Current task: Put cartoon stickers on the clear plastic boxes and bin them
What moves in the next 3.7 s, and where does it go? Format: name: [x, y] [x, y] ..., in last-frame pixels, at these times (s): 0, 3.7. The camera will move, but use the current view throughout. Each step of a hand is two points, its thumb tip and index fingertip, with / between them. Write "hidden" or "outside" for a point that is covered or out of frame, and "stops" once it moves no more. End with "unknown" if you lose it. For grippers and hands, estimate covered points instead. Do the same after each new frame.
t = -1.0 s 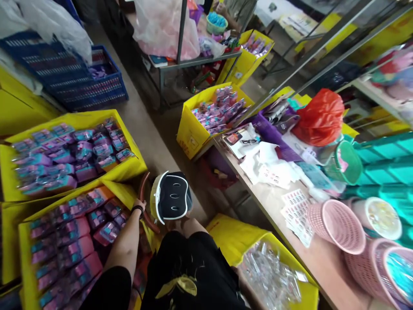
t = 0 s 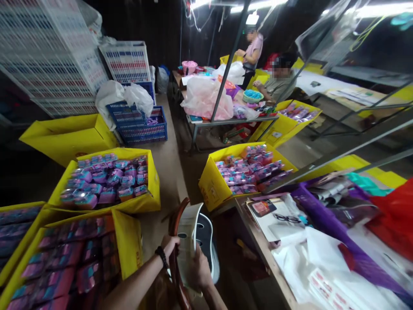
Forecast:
left hand: [181, 238]/[180, 241] [144, 136]/[145, 136]

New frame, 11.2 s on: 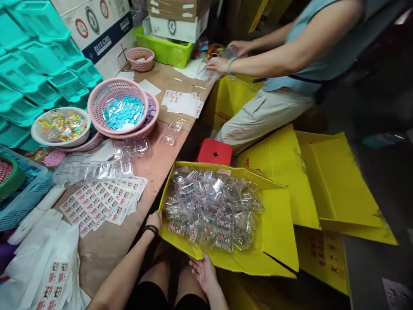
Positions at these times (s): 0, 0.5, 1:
yellow carton of stickered clear plastic boxes: [219, 214] [221, 230] [215, 254]
left hand: [164, 213]/[161, 213] [172, 249]/[167, 248] unknown
right hand: [203, 253]/[196, 257] [209, 282]/[208, 285] outside

